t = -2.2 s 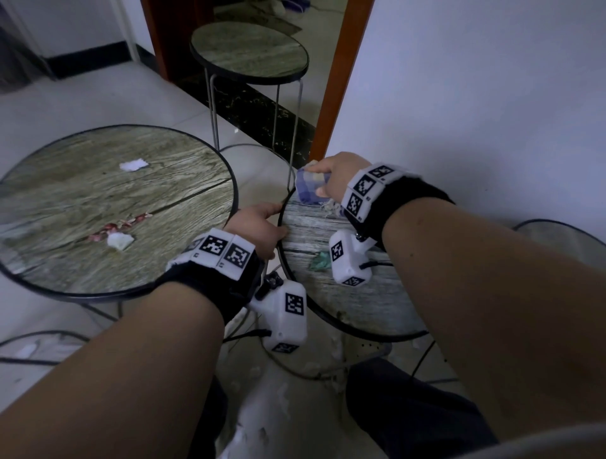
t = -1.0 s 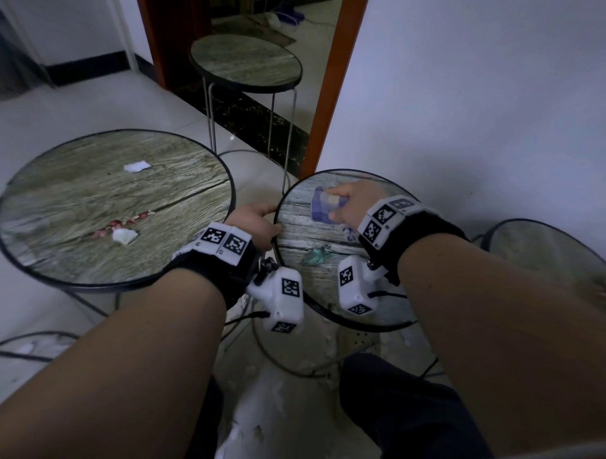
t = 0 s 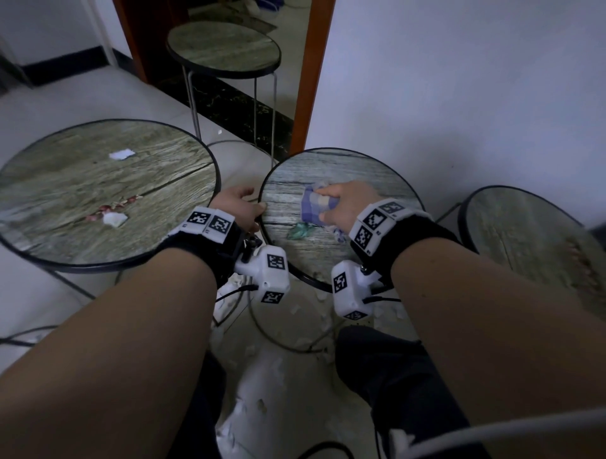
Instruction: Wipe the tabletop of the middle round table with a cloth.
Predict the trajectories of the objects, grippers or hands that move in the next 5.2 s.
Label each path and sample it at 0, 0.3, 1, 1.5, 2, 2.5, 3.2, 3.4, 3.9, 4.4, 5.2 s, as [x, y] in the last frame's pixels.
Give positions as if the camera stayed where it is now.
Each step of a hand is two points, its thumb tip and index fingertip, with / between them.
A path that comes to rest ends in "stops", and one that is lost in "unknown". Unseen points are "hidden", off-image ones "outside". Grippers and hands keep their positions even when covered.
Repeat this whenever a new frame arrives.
purple checkered cloth: [316, 204] [319, 214] [331, 238] [331, 256] [333, 268] [352, 266] [350, 254] [343, 248] [338, 234] [330, 220] [319, 196]
left hand: [262, 198]/[251, 183] [263, 201]/[249, 190] [280, 237]/[271, 213] [295, 257]/[271, 224] [293, 255]/[270, 225] [292, 253]/[271, 223] [292, 248]/[271, 216] [282, 232]/[263, 213] [286, 199]/[272, 199] [281, 182]/[273, 173] [269, 175]/[261, 166]
right hand: [320, 211]/[316, 184] [324, 221]/[318, 193] [334, 247]/[332, 217] [334, 267]/[331, 233] [338, 278]/[331, 247] [358, 277]/[347, 242] [354, 263]/[345, 233] [349, 257]/[341, 227] [341, 240]/[332, 216] [331, 222]/[324, 205] [323, 203]/[314, 182]

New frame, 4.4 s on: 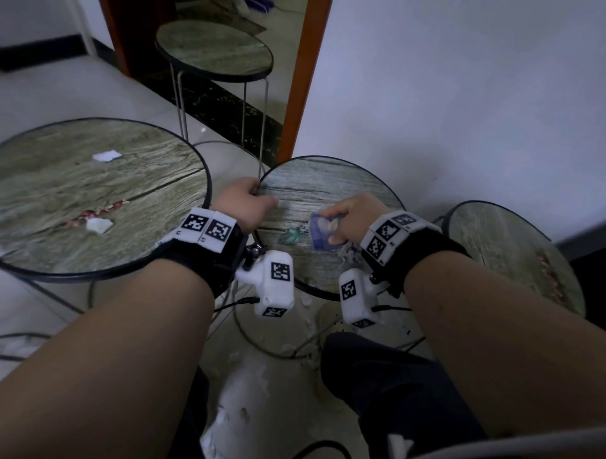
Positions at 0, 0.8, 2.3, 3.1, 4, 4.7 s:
purple checkered cloth: [323, 232] [312, 208] [296, 164] [309, 163] [325, 199] [337, 226]
left hand: [276, 193]/[267, 183] [264, 185]/[255, 175] [260, 180]/[261, 175] [265, 179]/[268, 182] [271, 186]/[271, 184] [282, 205]/[270, 190]
right hand: [324, 235]/[317, 216] [316, 214]/[307, 193] [299, 169]/[293, 150] [312, 170]/[308, 154] [329, 205]/[328, 185] [338, 235]/[339, 213]

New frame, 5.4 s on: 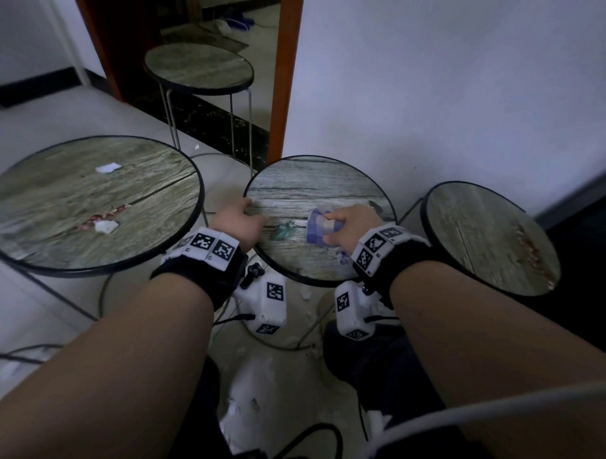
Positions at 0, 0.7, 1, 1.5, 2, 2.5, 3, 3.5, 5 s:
purple checkered cloth: [320, 228] [324, 248] [325, 256] [327, 268] [339, 264] [348, 256] [337, 242] [330, 228] [307, 179]
left hand: [264, 212]/[250, 195] [269, 240]/[257, 221] [270, 242]/[263, 225] [277, 239]/[273, 223] [274, 235]/[270, 219] [283, 228]/[280, 214] [278, 206]/[272, 195] [270, 185]/[263, 178] [256, 167]/[258, 173]
right hand: [322, 236]/[323, 214] [322, 259]/[324, 233] [327, 267]/[330, 239] [330, 279]/[326, 250] [346, 275]/[338, 247] [352, 265]/[348, 240] [341, 249]/[341, 228] [335, 235]/[334, 218] [309, 183]/[307, 170]

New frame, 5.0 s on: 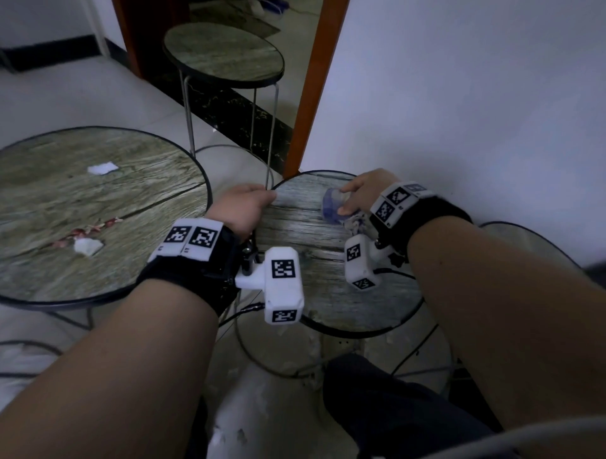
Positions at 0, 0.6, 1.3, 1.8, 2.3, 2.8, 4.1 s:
purple checkered cloth: [334, 205] [328, 185] [325, 178] [345, 183] [348, 197] [362, 221] [378, 282]
left hand: [277, 190]/[279, 198] [272, 185]/[277, 186] [275, 186]/[286, 195] [273, 186]/[269, 191] [275, 186]/[271, 189] [288, 195]/[290, 197] [278, 240]/[272, 228]
right hand: [336, 211]/[336, 193] [330, 193]/[326, 174] [330, 185]/[325, 165] [349, 189]/[347, 170] [350, 206]/[352, 184] [363, 231]/[365, 208] [381, 297]/[385, 265]

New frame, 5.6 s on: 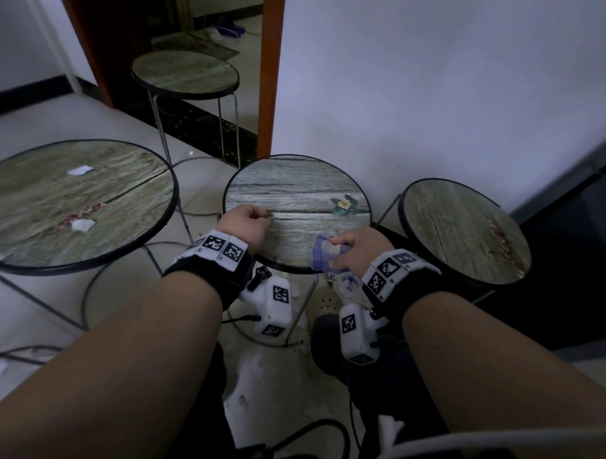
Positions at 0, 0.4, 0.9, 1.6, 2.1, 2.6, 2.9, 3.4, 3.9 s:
purple checkered cloth: [327, 253] [342, 244] [333, 231] [322, 205] [316, 190] [307, 177] [300, 168] [293, 157] [309, 160]
left hand: [264, 218]/[268, 213] [264, 218]/[268, 212] [267, 195]/[271, 195] [268, 172]/[272, 172] [259, 165]/[263, 168] [255, 169]/[254, 176] [252, 171]/[253, 175] [252, 173]/[254, 177] [257, 173]/[257, 178]
right hand: [329, 262]/[327, 239] [345, 254]/[346, 233] [336, 235]/[335, 220] [326, 210]/[325, 198] [318, 194]/[318, 184] [309, 180]/[309, 169] [303, 171]/[302, 160] [303, 157]/[297, 150] [308, 154]/[315, 154]

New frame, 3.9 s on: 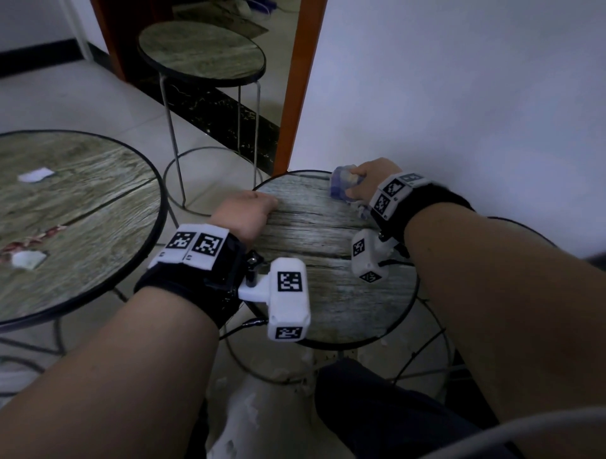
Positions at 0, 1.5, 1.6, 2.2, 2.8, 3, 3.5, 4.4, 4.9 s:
purple checkered cloth: [343, 184] [370, 246] [371, 250] [380, 285] [386, 300] [396, 288] [382, 261] [365, 232] [355, 200]
left hand: [276, 199]/[275, 203] [323, 228]/[327, 234] [332, 247]/[334, 251] [326, 253]/[332, 245] [324, 249]/[330, 240] [325, 249]/[330, 240] [317, 239]/[323, 242] [297, 202]/[301, 205] [296, 203]/[301, 206]
right hand: [344, 177]/[351, 175] [374, 256]/[370, 243] [376, 262]/[373, 246] [379, 299]/[382, 272] [391, 311]/[388, 280] [401, 295]/[399, 270] [388, 270]/[387, 244] [372, 237]/[376, 223] [359, 207]/[360, 191]

